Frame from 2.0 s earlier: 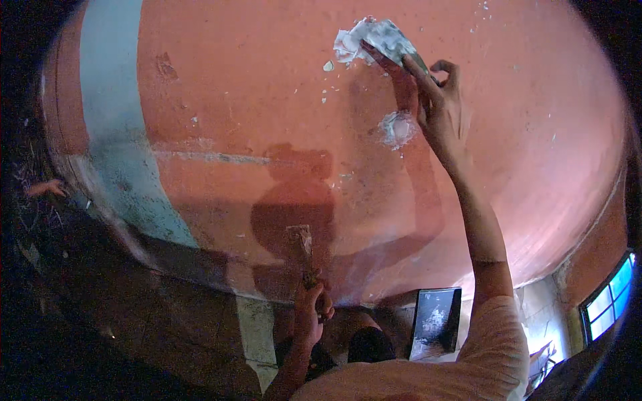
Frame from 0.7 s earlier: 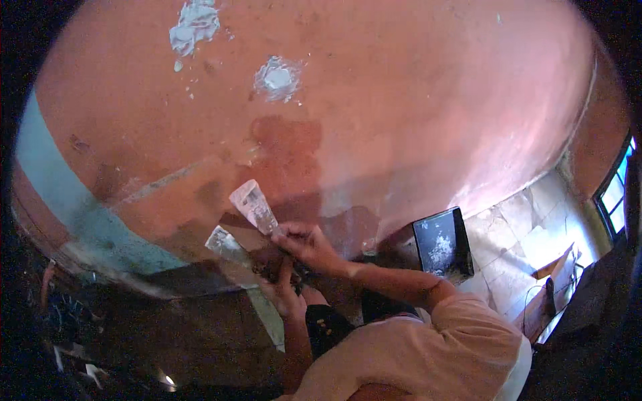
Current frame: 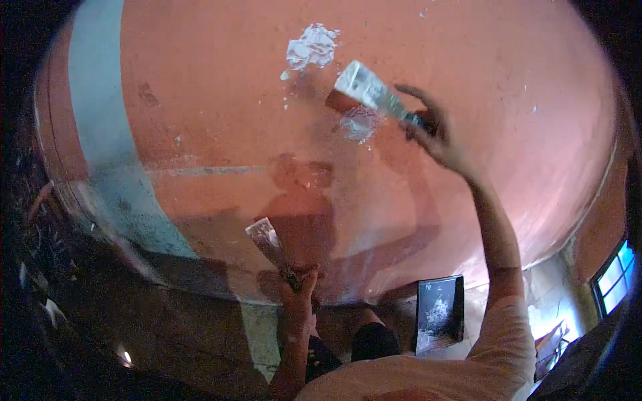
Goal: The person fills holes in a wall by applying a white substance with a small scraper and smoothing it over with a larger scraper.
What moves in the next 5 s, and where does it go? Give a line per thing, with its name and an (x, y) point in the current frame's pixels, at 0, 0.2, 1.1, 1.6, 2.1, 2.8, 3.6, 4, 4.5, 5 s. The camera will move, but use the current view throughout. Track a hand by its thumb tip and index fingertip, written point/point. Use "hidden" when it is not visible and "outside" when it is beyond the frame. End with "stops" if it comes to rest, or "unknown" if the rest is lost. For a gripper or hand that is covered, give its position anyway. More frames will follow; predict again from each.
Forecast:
wide metal scraper with dark handle: (385, 102) (324, 193) (344, 236) (335, 235) (336, 272) (367, 230) (333, 90) (328, 87) (333, 88) (325, 85)
narrow metal scraper with dark handle: (280, 262) (285, 260) (296, 272) (301, 277) (306, 293) (289, 296) stops
left hand: (316, 269)/(306, 260) (315, 263)/(305, 257) (296, 278)/(309, 283) (305, 286)/(310, 288) (316, 312)/(309, 302) (282, 303)/(296, 308) stops
right hand: (401, 127)/(399, 90) (343, 215)/(340, 178) (362, 242)/(352, 227) (363, 236)/(342, 229) (352, 271)/(335, 264) (380, 246)/(363, 234) (357, 124)/(331, 98) (355, 123)/(326, 96) (363, 117)/(333, 94) (356, 115)/(326, 91)

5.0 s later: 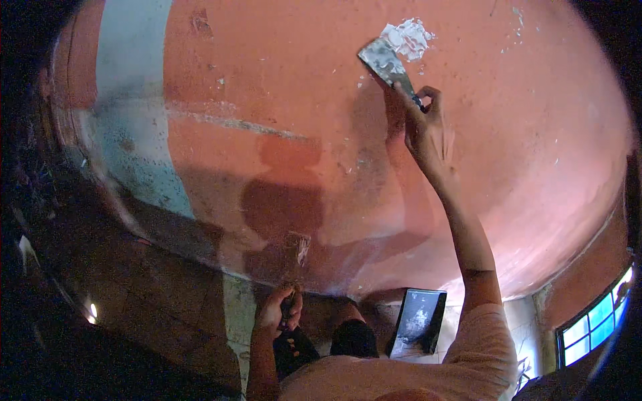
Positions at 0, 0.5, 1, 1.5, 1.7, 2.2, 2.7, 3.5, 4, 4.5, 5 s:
wide metal scraper with dark handle: (397, 77) (398, 77) (433, 104) (357, 221) (341, 231) (348, 259) (436, 144) (396, 72) (401, 63) (401, 172) (373, 233)
narrow metal scraper with dark handle: (292, 279) (297, 277) (295, 279) (293, 256) (300, 263) (301, 261) (305, 267) (308, 267) (309, 268) (309, 254) (317, 256)
left hand: (287, 285)/(299, 288) (293, 282)/(304, 288) (291, 285)/(300, 294) (289, 260)/(303, 266) (294, 263)/(312, 262) (294, 264)/(311, 268) (301, 273)/(316, 274) (303, 273)/(317, 275) (307, 272)/(319, 275) (303, 262)/(316, 266) (313, 262)/(327, 267)
right hand: (415, 115)/(398, 83) (413, 116)/(401, 85) (442, 138)/(440, 113) (365, 236)/(359, 221) (357, 251)/(348, 236) (362, 273)/(354, 259) (444, 171)/(438, 154) (421, 99)/(393, 71) (434, 99)/(411, 65) (414, 176)/(398, 163) (387, 241)/(376, 227)

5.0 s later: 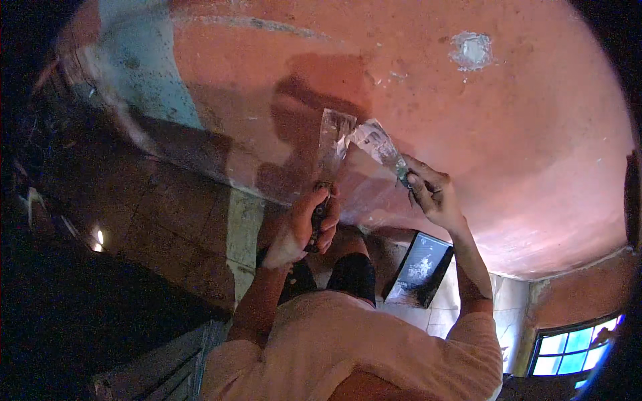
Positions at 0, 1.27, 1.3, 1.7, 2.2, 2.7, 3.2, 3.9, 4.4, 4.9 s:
wide metal scraper with dark handle: (395, 162) outside outside outside (438, 9) outside outside outside (435, 92) (393, 152)
narrow metal scraper with dark handle: (325, 177) (314, 191) (313, 190) (313, 191) (316, 193) (318, 199) (313, 196) (322, 195) (313, 184) (315, 175)
left hand: (319, 184)/(335, 192) (311, 196)/(323, 205) (311, 197)/(323, 206) (309, 198)/(322, 204) (311, 200)/(322, 209) (316, 202)/(326, 210) (311, 202)/(322, 211) (319, 199)/(329, 210) (312, 190)/(322, 212) (314, 185)/(329, 200)
right hand: (410, 175)/(401, 155) (474, 39)/(456, 2) (472, 37)/outside (455, 31)/outside (456, 41)/(441, 6) (463, 28)/outside (466, 34)/(451, 1) (468, 35)/(450, 0) (451, 112)/(444, 90) (399, 168)/(397, 159)

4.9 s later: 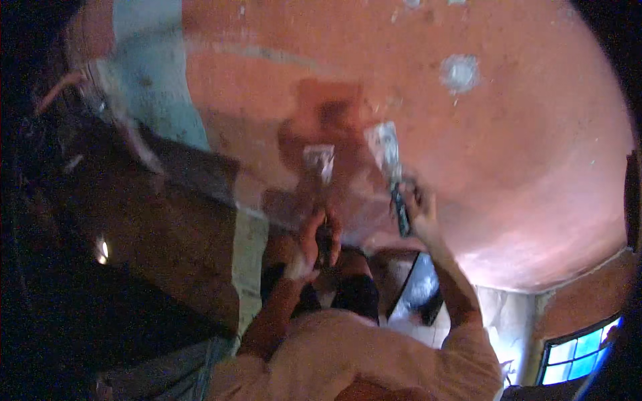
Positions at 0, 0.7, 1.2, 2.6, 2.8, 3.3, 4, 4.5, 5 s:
wide metal scraper with dark handle: (393, 178) (328, 192) (290, 190) (335, 201) (336, 198) (345, 208) (494, 42) (488, 27) (493, 26)
narrow metal scraper with dark handle: (322, 200) (286, 211) (263, 210) (296, 214) (299, 212) (303, 213) (281, 213) stops
left hand: (321, 210)/(335, 223) (326, 226)/(313, 209) (295, 215)/(286, 209) (335, 234)/(322, 224) (337, 228)/(326, 221) (339, 235)/(327, 214) (314, 227)/(307, 223) (313, 226)/(302, 220) (316, 230)/(305, 218)
right hand: (400, 192)/(398, 184) (346, 192)/(344, 195) (478, 334)/(474, 311) (344, 240)/(331, 237) (343, 234)/(331, 232) (351, 225)/(339, 228) (501, 70)/(504, 56) (496, 52)/(497, 39) (500, 50)/(504, 36)

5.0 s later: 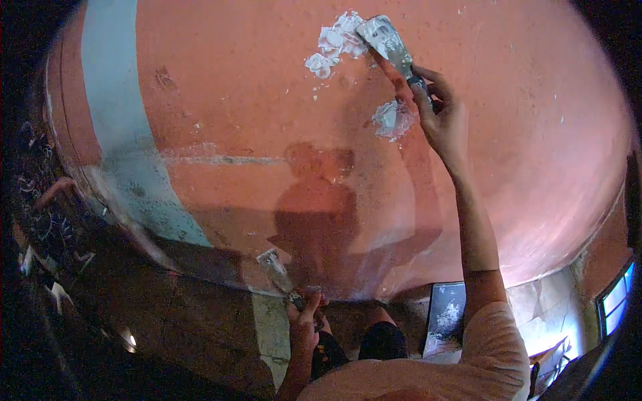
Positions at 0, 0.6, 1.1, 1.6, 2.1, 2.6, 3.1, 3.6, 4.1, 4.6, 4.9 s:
wide metal scraper with dark handle: (402, 63) (399, 49) (397, 49) (402, 48) (397, 39) (396, 39) (391, 47) (379, 51) (380, 46) (380, 46) (371, 60)
right hand: (415, 83)/(415, 66) (415, 73)/(416, 54) (416, 70)/(416, 52) (415, 70)/(414, 52) (414, 61)/(414, 41) (412, 61)/(412, 42) (410, 66)/(410, 48) (402, 69)/(400, 50) (399, 69)/(396, 50) (399, 67)/(396, 50) (391, 84)/(388, 63)

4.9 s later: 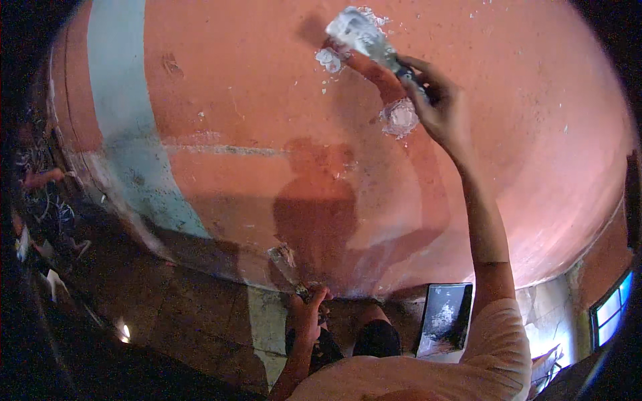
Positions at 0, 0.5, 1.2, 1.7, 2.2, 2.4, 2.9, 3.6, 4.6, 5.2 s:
wide metal scraper with dark handle: (384, 55) (401, 82) (385, 81) (322, 209) (379, 106) (380, 98) (372, 99) (366, 85) stops
narrow metal scraper with dark handle: (298, 286) (298, 285) (298, 285) (291, 266) (294, 268) (293, 270) (293, 272) (298, 276) (302, 280) (302, 280)
left hand: (324, 288)/(315, 284) (324, 287)/(316, 286) (322, 288)/(315, 286) (324, 272)/(313, 264) (320, 276)/(312, 272) (320, 277)/(312, 273) (322, 282)/(312, 275) (322, 284)/(314, 279) (325, 286)/(319, 285) (327, 287)/(317, 285)
right hand: (403, 81)/(401, 60) (419, 108)/(420, 88) (400, 108)/(402, 90) (346, 219)/(363, 186) (394, 129)/(397, 115) (398, 121)/(400, 108) (406, 124)/(389, 95) (396, 110)/(378, 80) (392, 115)/(373, 94) (404, 119)/(374, 88)

